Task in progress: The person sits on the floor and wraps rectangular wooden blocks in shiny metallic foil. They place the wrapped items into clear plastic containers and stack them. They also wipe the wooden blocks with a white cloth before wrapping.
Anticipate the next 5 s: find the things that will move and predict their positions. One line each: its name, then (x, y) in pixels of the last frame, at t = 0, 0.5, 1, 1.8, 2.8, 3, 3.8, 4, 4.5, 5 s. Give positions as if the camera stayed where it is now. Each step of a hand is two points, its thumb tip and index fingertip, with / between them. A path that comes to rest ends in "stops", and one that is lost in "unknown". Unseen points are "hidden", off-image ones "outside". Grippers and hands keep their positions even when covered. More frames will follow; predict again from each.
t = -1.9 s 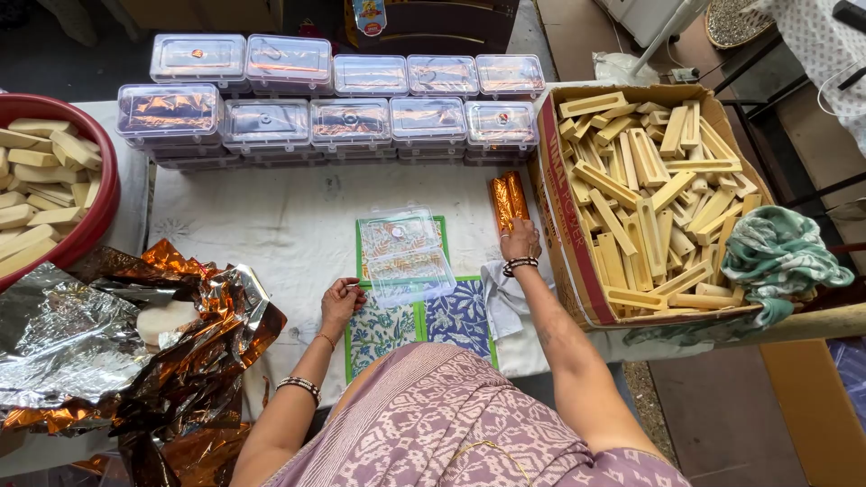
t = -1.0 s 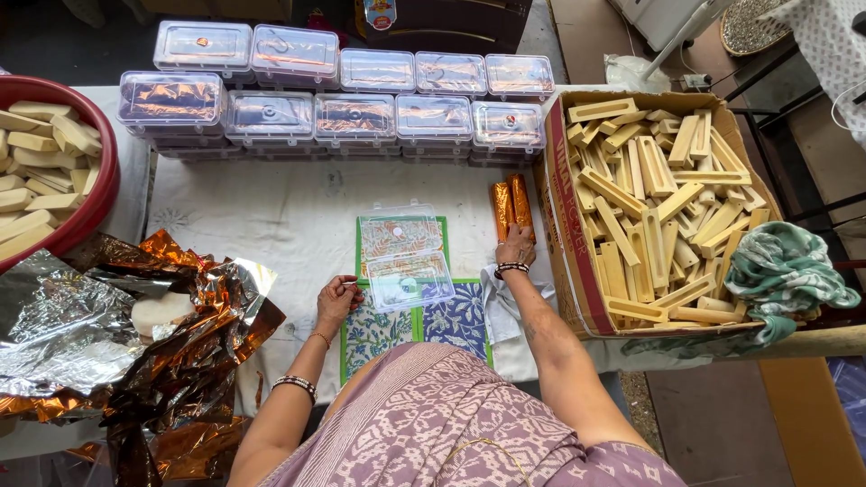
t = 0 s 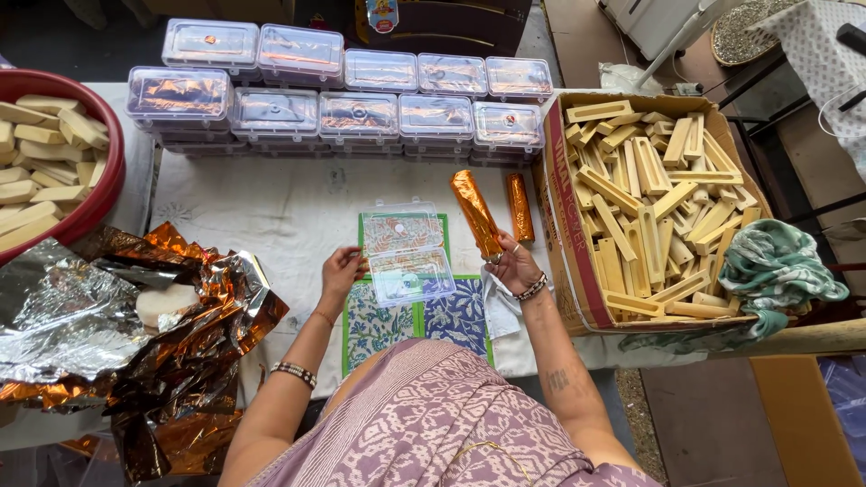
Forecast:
orange foil-wrapped block: (476, 214) (434, 252) (416, 260) (414, 271) (412, 289) (411, 291) (406, 291) (407, 291) (406, 296) (412, 297)
left hand: (360, 255)/(362, 250) (398, 243)/(400, 207) (382, 255)/(375, 246) (385, 267)/(385, 269) (381, 306)/(379, 283) stops
right hand: (504, 239)/(491, 229) (478, 260)/(453, 251) (452, 257)/(437, 253) (443, 273)/(438, 262) (437, 282)/(439, 275) (439, 284)/(442, 274) (439, 289)/(434, 278) (440, 290)/(433, 278) (437, 299)/(429, 281) (434, 283)/(436, 270)

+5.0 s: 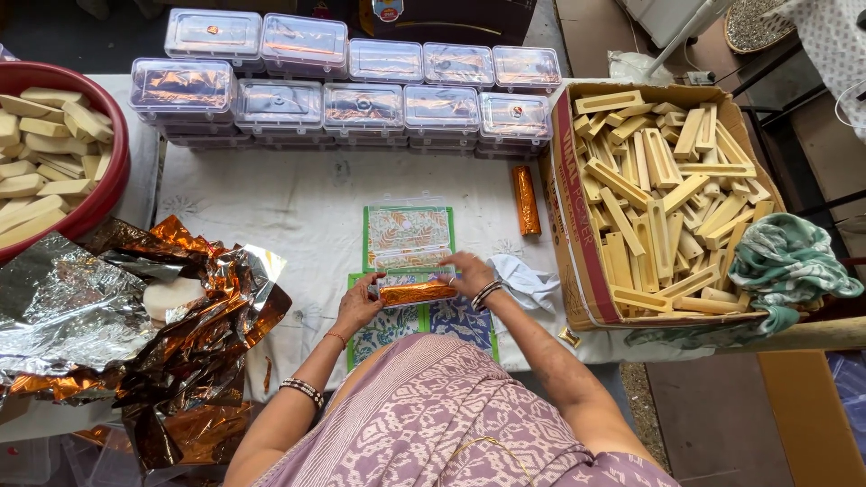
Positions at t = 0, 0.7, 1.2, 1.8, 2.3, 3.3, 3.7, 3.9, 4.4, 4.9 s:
orange foil-wrapped block: (525, 200) (530, 187) (517, 194) (463, 247) (433, 242) (419, 272) stops
left hand: (384, 302)/(384, 274) (372, 290)/(363, 275) (370, 285)/(362, 269) (428, 240)/(431, 212) (398, 231)/(395, 226) (400, 278)/(396, 267) (398, 274)/(394, 270) (398, 275)/(394, 272) (399, 275)/(395, 272) (396, 270)/(393, 264)
right hand: (439, 278)/(440, 265) (527, 214)/(534, 192) (520, 203)/(524, 193) (500, 249)/(474, 243) (462, 251)/(454, 230) (443, 253)/(443, 259) (441, 263)/(441, 253) (440, 264)/(441, 258) (443, 264)/(442, 258) (444, 268)/(439, 265)

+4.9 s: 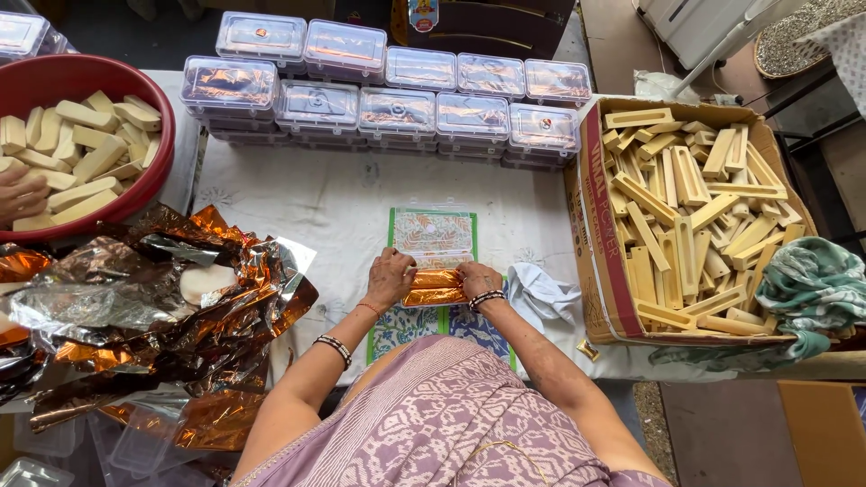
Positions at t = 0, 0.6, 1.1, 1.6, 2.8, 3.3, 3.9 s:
clear plastic container with hinged lid: (434, 268) (439, 271) (442, 282) (441, 279) (441, 268) (451, 269) (441, 241)
orange foil-wrapped block: (436, 296) (436, 296) (440, 296) (440, 292) (433, 280) (445, 280) (441, 252)
orange foil-wrapped block: (436, 280) (439, 279) (441, 281) (441, 278) (441, 265) (451, 266) (442, 238)
left hand: (416, 270)/(413, 265) (393, 220)/(402, 222) (418, 289)/(407, 252) (417, 294)/(402, 267) (419, 251)/(415, 255) (425, 257)/(424, 249) (409, 246)/(399, 231)
right hand: (463, 272)/(458, 270) (482, 276)/(483, 273) (480, 278)/(486, 269) (470, 295)/(478, 283) (500, 336)/(498, 332) (481, 285)/(477, 279) (480, 247)/(474, 257)

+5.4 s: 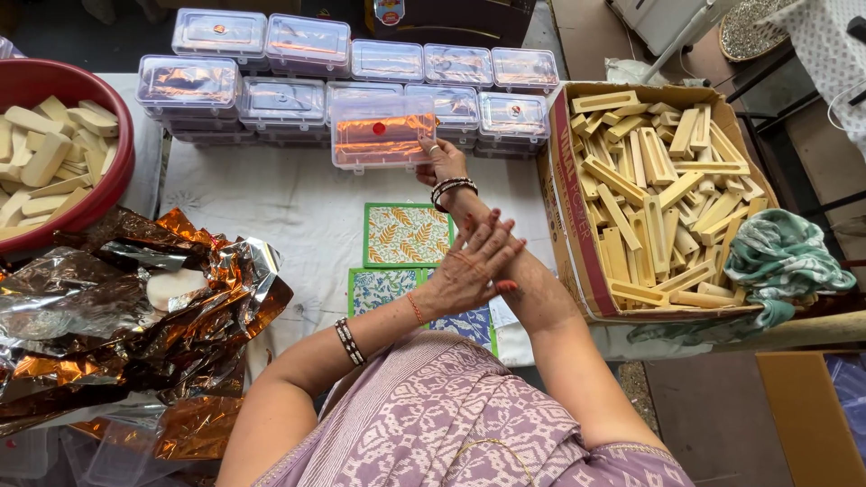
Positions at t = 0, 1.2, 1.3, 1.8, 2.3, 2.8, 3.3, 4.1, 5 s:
clear plastic container with hinged lid: (383, 130) (425, 229) (423, 228) (355, 158) (293, 99) (307, 90) (318, 99) (429, 260) (426, 256)
orange foil-wrapped block: (383, 152) (424, 241) (421, 242) (357, 171) (295, 113) (307, 103) (318, 112) (428, 273) (426, 270)
orange foil-wrapped block: (383, 130) (426, 227) (424, 226) (355, 155) (293, 98) (307, 88) (318, 96) (429, 257) (427, 255)
left hand: (518, 284)/(521, 236) (395, 241)/(381, 237) (392, 240)/(391, 242) (325, 176)/(321, 178) (259, 107)/(257, 119) (295, 96)/(292, 110) (305, 112)/(310, 120) (399, 282)/(372, 264) (397, 271)/(388, 260)
right hand: (424, 137)/(424, 139) (459, 234)/(455, 241) (456, 235)/(453, 242) (469, 256)/(460, 262) (496, 252)/(479, 254) (596, 155)/(560, 148) (513, 246)/(504, 244) (458, 272)/(463, 260) (455, 274)/(460, 268)

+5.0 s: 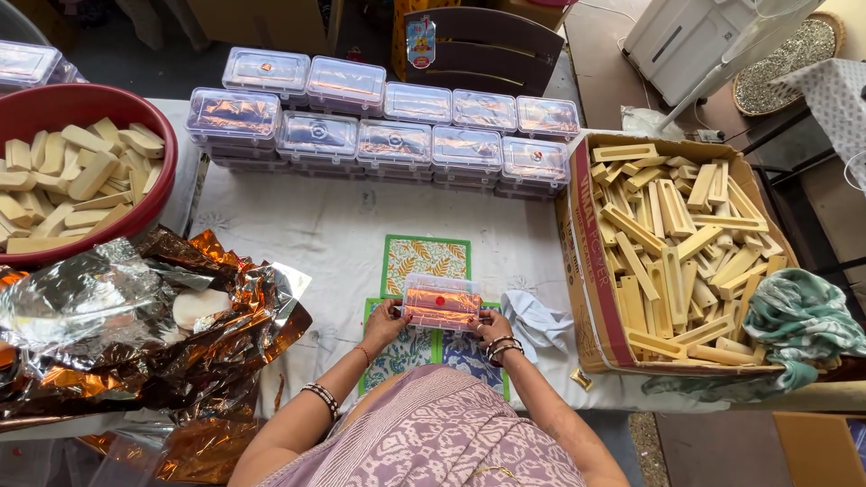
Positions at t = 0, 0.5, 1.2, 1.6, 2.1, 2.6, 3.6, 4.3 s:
clear plastic container with hinged lid: (441, 302) (446, 302) (454, 229) (453, 235) (439, 291) (449, 307) stops
orange foil-wrapped block: (440, 315) (444, 315) (454, 244) (452, 248) (438, 300) (446, 317) stops
orange foil-wrapped block: (442, 300) (447, 300) (454, 229) (454, 234) (441, 287) (451, 302) stops
left hand: (412, 316)/(403, 303) (427, 308)/(413, 299) (416, 227)/(424, 231) (422, 233)/(411, 219) (414, 288)/(396, 263) (430, 327)/(415, 290) (430, 342)/(406, 293) (429, 329)/(409, 296)
right hand: (469, 321)/(474, 315) (475, 320)/(476, 316) (474, 273)/(492, 240) (474, 268)/(483, 246) (481, 298)/(481, 285) (476, 317)/(482, 307) stops

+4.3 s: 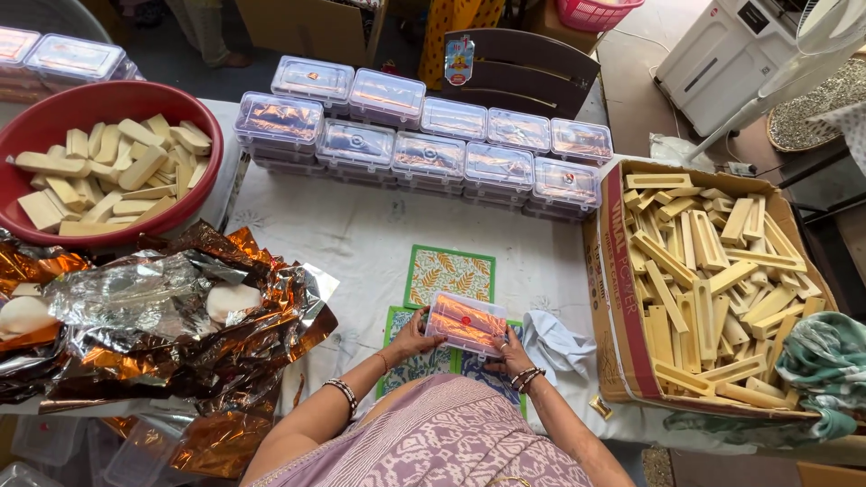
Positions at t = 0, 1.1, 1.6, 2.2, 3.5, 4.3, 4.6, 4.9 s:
left hand: (447, 340)/(429, 305) (444, 338)/(434, 317) (446, 333)/(440, 317) (442, 311)/(432, 303) (443, 334)/(423, 303) (444, 336)/(423, 303) (452, 345)/(427, 284) (447, 348)/(448, 309)
right hand: (494, 335)/(499, 322) (585, 398)/(592, 272) (507, 296)/(516, 270) (491, 321)/(479, 327) stops

